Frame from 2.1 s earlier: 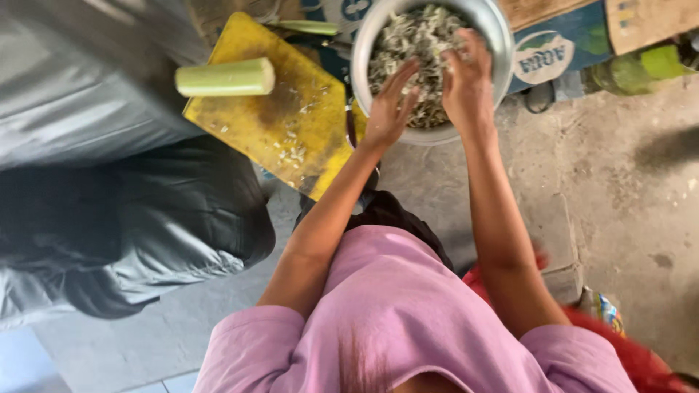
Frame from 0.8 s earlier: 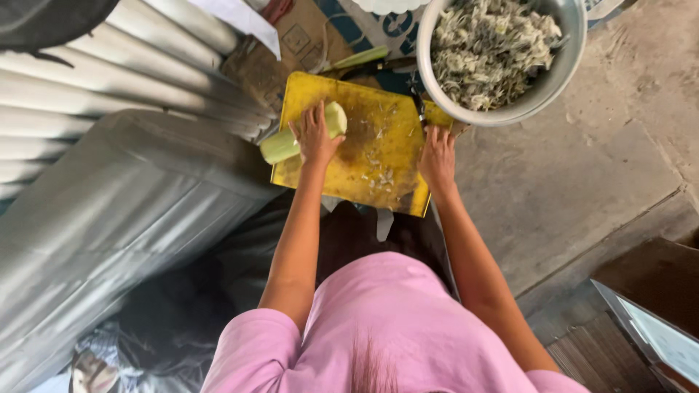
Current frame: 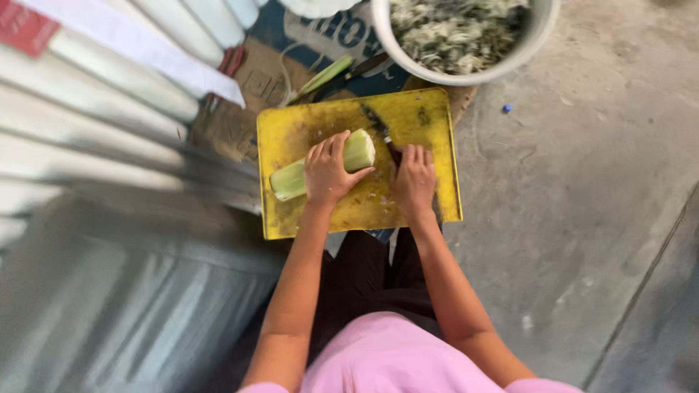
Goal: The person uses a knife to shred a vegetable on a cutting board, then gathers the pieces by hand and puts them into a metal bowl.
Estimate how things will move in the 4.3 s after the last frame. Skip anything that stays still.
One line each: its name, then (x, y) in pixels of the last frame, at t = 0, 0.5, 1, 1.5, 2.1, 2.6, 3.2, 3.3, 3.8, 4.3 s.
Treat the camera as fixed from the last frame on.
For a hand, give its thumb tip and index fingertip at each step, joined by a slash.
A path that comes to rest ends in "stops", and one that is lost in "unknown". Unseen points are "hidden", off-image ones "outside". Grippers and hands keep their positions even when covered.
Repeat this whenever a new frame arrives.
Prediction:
pale green vegetable stalk: (322, 165) (321, 163) (320, 159) (319, 158) (320, 157) (322, 153) (321, 148) (324, 148) (323, 152) (322, 154)
small dark-handled knife: (387, 139) (391, 137) (388, 149) (368, 153) (368, 137) (379, 151) (372, 128) (375, 137) (384, 155) (382, 156)
left hand: (372, 169)/(346, 131) (368, 168)/(340, 135) (352, 140)/(334, 127) (344, 134)/(331, 133) (346, 135)/(333, 132) (354, 139)/(344, 126) (354, 136)/(344, 124) (355, 134)/(345, 124) (354, 147)/(350, 135) (348, 147)/(344, 138)
right hand: (393, 165)/(401, 148) (388, 165)/(399, 155) (388, 172)/(392, 153) (367, 180)/(376, 166) (367, 164)/(371, 159) (388, 176)/(389, 163) (381, 161)/(377, 142) (380, 165)/(383, 144) (391, 176)/(393, 168) (383, 176)/(394, 180)

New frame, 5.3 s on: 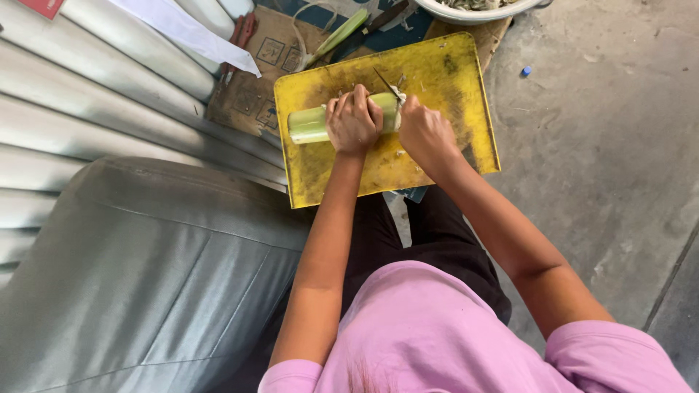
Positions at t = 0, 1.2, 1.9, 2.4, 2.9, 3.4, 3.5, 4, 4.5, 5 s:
small dark-handled knife: (400, 97) (422, 124) (423, 113) (403, 112) (387, 91) (403, 101) (408, 110) (399, 106) (392, 90) (399, 105)
left hand: (369, 99)/(366, 96) (371, 102)/(368, 94) (383, 124)/(368, 82) (378, 98)/(357, 78) (378, 100)/(357, 79) (371, 94)/(359, 82) (367, 90)/(355, 80) (366, 87)/(354, 84) stops
right hand: (409, 113)/(413, 114) (423, 134)/(434, 135) (432, 122)/(432, 113) (412, 136)/(411, 119) (398, 116)/(386, 102) (416, 104)/(410, 99) (420, 124)/(419, 111) (411, 134)/(407, 117) (409, 112)/(401, 87) (411, 133)/(405, 109)

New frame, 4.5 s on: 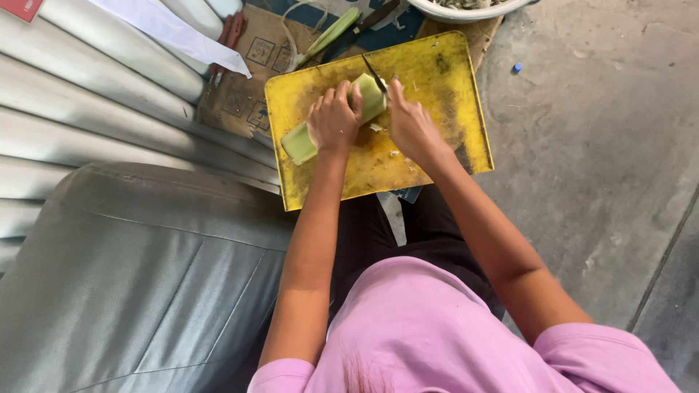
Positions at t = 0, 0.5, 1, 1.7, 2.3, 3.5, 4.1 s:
small dark-handled knife: (383, 90) (390, 104) (396, 113) (399, 119) (387, 99) (388, 101) (399, 106)
left hand: (354, 86)/(346, 81) (355, 88)/(349, 86) (343, 83)/(342, 89) (353, 92)/(343, 95) (358, 94)/(342, 85) (362, 90)/(343, 89) (353, 90)/(351, 91)
right hand: (401, 111)/(392, 86) (403, 132)/(397, 108) (406, 139)/(398, 115) (406, 138)/(407, 122) (397, 127)/(393, 100) (399, 131)/(394, 102) (408, 119)/(408, 116)

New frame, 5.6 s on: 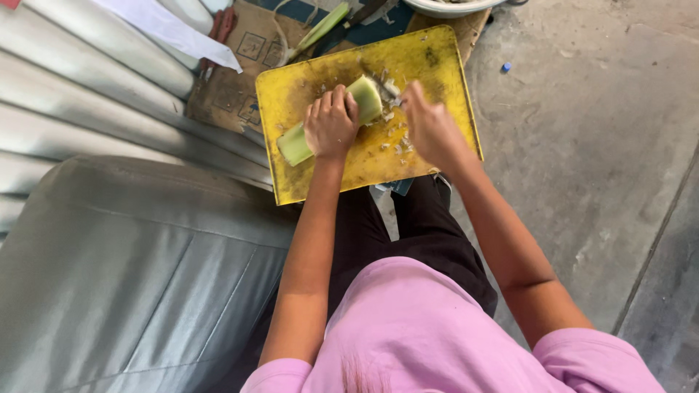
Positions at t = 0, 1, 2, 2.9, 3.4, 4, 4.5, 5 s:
small dark-handled knife: (398, 100) (367, 75) (380, 91) (397, 110) (384, 99) (395, 86) (390, 102) (375, 79)
left hand: (346, 93)/(341, 87) (350, 87)/(337, 84) (370, 113)/(342, 76) (372, 99)/(336, 76) (367, 99)/(333, 75) (371, 111)/(335, 86) (367, 102)/(334, 73) (366, 101)/(333, 73)
right hand: (408, 107)/(407, 99) (385, 93)/(377, 76) (389, 120)/(382, 102) (401, 120)/(410, 126) (393, 116)/(397, 114) (402, 97)/(403, 82) (404, 127)/(399, 101) (391, 89)/(383, 85)

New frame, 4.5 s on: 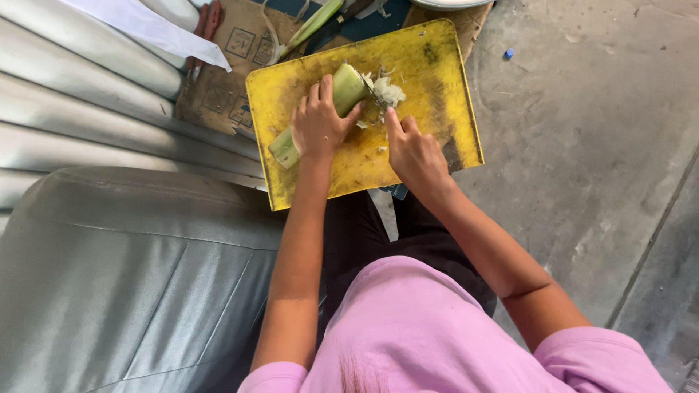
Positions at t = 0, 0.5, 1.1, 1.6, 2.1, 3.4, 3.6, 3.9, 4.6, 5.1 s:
small dark-handled knife: (383, 108) (369, 81) (379, 108) (357, 78) (380, 108) (384, 114) (376, 102) (363, 77) (374, 88) (377, 98)
left hand: (360, 106)/(325, 76) (359, 105)/(324, 75) (361, 106)/(327, 82) (362, 105)/(325, 80) (359, 103)/(326, 79) (354, 86)/(323, 74) (354, 86)/(323, 79) (355, 85)/(322, 81) (355, 82)/(325, 73) (337, 69)/(316, 66)
right hand: (399, 134)/(393, 107) (385, 92)/(377, 87) (394, 131)/(389, 109) (367, 96)/(365, 85) (390, 127)/(388, 108) (392, 132)/(391, 111) (387, 124)/(385, 100) (373, 99)/(370, 76) (380, 113)/(380, 102) (385, 109)/(385, 100)

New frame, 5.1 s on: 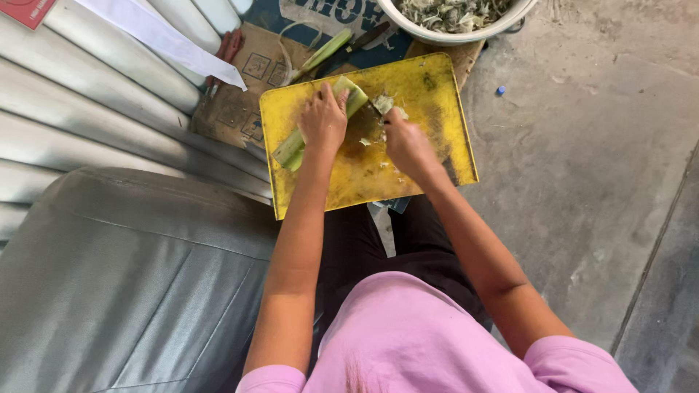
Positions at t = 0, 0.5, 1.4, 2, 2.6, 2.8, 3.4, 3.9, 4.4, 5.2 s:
pale green vegetable stalk: (320, 123) (321, 127) (323, 133) stops
small dark-handled knife: (382, 117) (377, 121) (390, 132) (374, 114) (388, 130) (386, 131) (388, 119) (389, 131) (375, 118) (390, 133)
left hand: (347, 90)/(327, 87) (342, 93)/(324, 97) (344, 98)/(331, 108) (347, 103)/(334, 110) (349, 100)/(333, 109) (349, 102)/(333, 114) (347, 104)/(333, 109) (353, 109)/(335, 109) (355, 111)/(334, 108) (350, 103)/(334, 112)
right hand: (389, 126)/(389, 119) (389, 148)/(385, 122) (397, 138)/(398, 130) (375, 127)/(382, 125) (391, 138)/(400, 145) (382, 141)/(397, 142) (390, 130)/(397, 124) (400, 144)/(401, 129) (384, 138)/(380, 123) (397, 149)/(397, 141)

